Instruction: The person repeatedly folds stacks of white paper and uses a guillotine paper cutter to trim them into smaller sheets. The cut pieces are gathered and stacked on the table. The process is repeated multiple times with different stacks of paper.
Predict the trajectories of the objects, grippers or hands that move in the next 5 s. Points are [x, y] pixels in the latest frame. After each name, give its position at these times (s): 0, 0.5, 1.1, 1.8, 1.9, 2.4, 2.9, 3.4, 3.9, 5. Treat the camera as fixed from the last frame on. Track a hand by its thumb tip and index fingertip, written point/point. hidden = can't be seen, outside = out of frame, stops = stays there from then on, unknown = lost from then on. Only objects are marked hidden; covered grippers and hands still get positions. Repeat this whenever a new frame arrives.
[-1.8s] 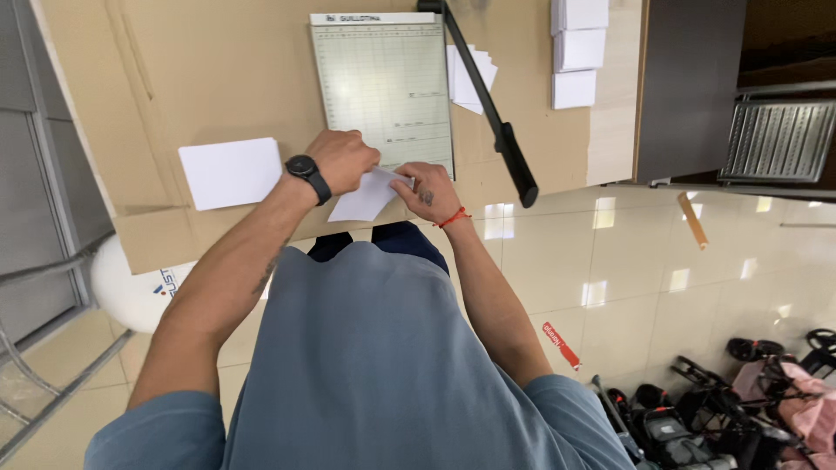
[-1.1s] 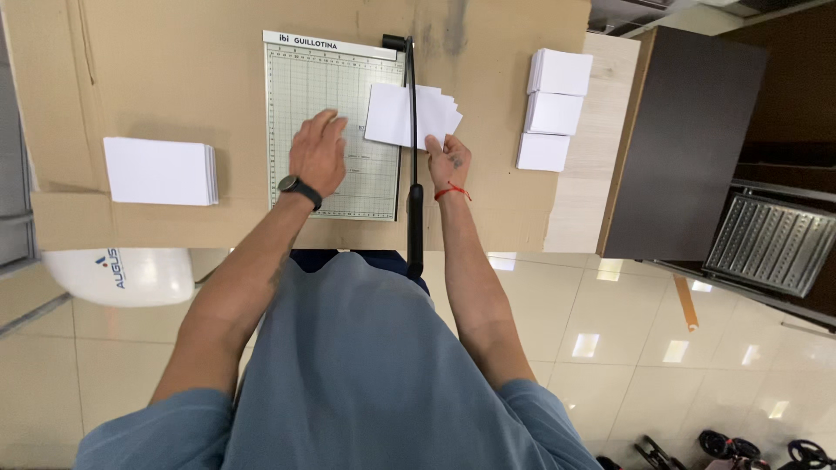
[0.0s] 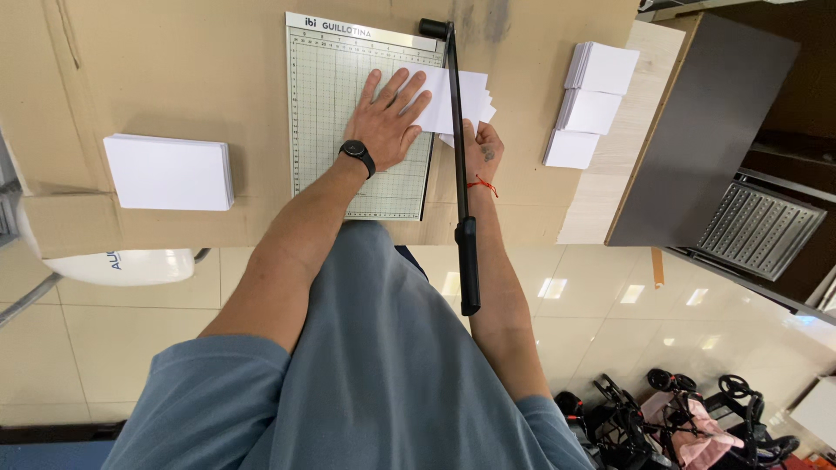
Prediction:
thin bunch of white paper sheets: [441, 102] [443, 101] [436, 100] [439, 99] [441, 99] [433, 103] [432, 107] [458, 131] [463, 105] [463, 105]
left hand: [422, 129]/[431, 91] [421, 128]/[431, 90] [422, 129]/[433, 91] [426, 125]/[436, 90] [426, 126]/[436, 91] [432, 130]/[443, 96] [433, 139]/[441, 106] [431, 198]/[437, 162] [413, 210]/[416, 183] [183, 230]/[184, 220]
right hand: [466, 118]/[464, 131] [468, 119]/[465, 128] [466, 137]/[458, 150] [434, 276]/[427, 275] [429, 275]/[421, 270] [432, 305]/[441, 290] [438, 203]/[442, 199] [476, 149]/[475, 151] [483, 157]/[488, 158] [200, 215]/[209, 208]

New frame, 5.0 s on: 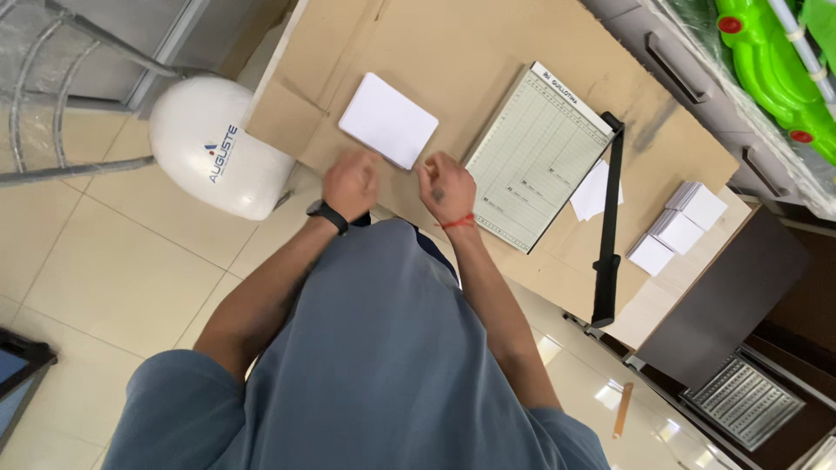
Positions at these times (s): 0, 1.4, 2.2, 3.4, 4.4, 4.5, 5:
left hand: [379, 173]/[384, 167] [353, 131]/[355, 119] [350, 128]/[359, 122] [327, 139]/[335, 107] [346, 128]/[343, 109] stops
right hand: [417, 167]/[425, 166] [371, 154]/[385, 116] [354, 141]/[381, 119] [365, 129]/[383, 109] [360, 149]/[386, 114] stops

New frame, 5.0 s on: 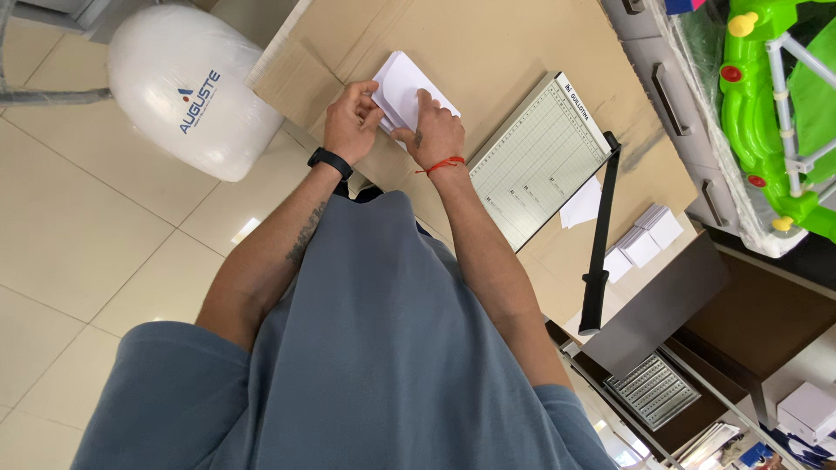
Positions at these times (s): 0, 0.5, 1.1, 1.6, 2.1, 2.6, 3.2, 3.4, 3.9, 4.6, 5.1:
thin bunch of white paper sheets: [415, 95] [414, 97] [412, 97] [413, 101] [415, 100] [506, 181] [514, 206] [511, 205] [500, 198] [541, 222] [577, 187]
left hand: [381, 110]/[378, 86] [379, 111]/[378, 84] [376, 110]/[373, 82] [366, 87]/[373, 80] [384, 98]/[384, 95] [472, 155]/[478, 154] [500, 183]/[506, 188] [497, 182]/[496, 185] [486, 171]/[473, 177] [518, 199]/[517, 207] [567, 180]/[573, 177]
right hand: [389, 133]/[421, 99] [394, 132]/[421, 103] [397, 131]/[422, 98] [399, 136]/[424, 95] [403, 146]/[425, 102] [523, 199]/[527, 192] [530, 227]/[531, 216] [527, 224]/[526, 215] [511, 225]/[507, 225] [548, 241]/[544, 242] [583, 213]/[580, 211]

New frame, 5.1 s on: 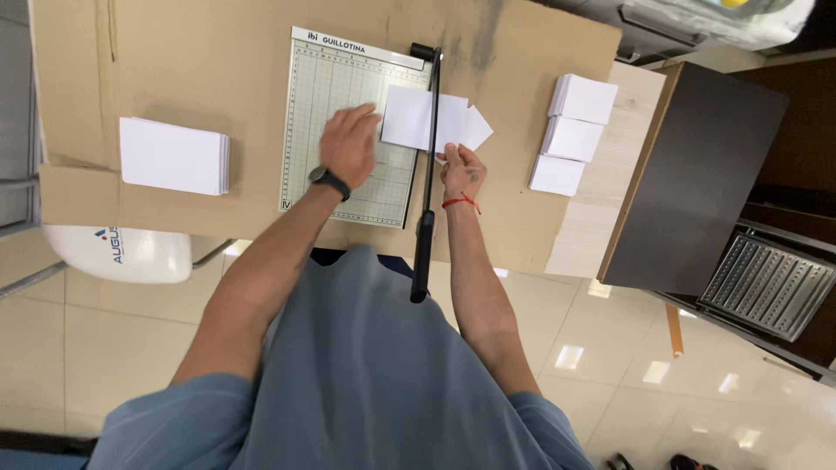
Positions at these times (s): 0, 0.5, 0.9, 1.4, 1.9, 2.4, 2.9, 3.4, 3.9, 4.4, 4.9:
black guillotine blade arm: [428, 176] [428, 176] [428, 176] [428, 155] [427, 154] [427, 155] [423, 156] [433, 166] [433, 174] stops
thin bunch of white paper sheets: [425, 120] [432, 112] [428, 111] [429, 111] [429, 110] [431, 112] [423, 110] [418, 112] [403, 159] [462, 133] [456, 130]
left hand: [372, 125]/[381, 117] [409, 132]/[417, 107] [409, 131]/[417, 103] [410, 130]/[420, 103] [415, 130]/[422, 103] [417, 131]/[425, 103] [415, 133]/[424, 106] [418, 134]/[426, 108] [417, 184]/[424, 159] [404, 213]/[406, 176] [389, 224]/[386, 190]
right hand: [450, 143]/[449, 142] [455, 133]/[451, 142] [470, 166]/[449, 180] [424, 239]/[407, 241] [424, 231]/[403, 249] [420, 232]/[402, 259] [413, 233]/[397, 257] [436, 236]/[413, 264] [421, 181]/[419, 186] [477, 155]/[474, 160] [440, 214]/[439, 220]

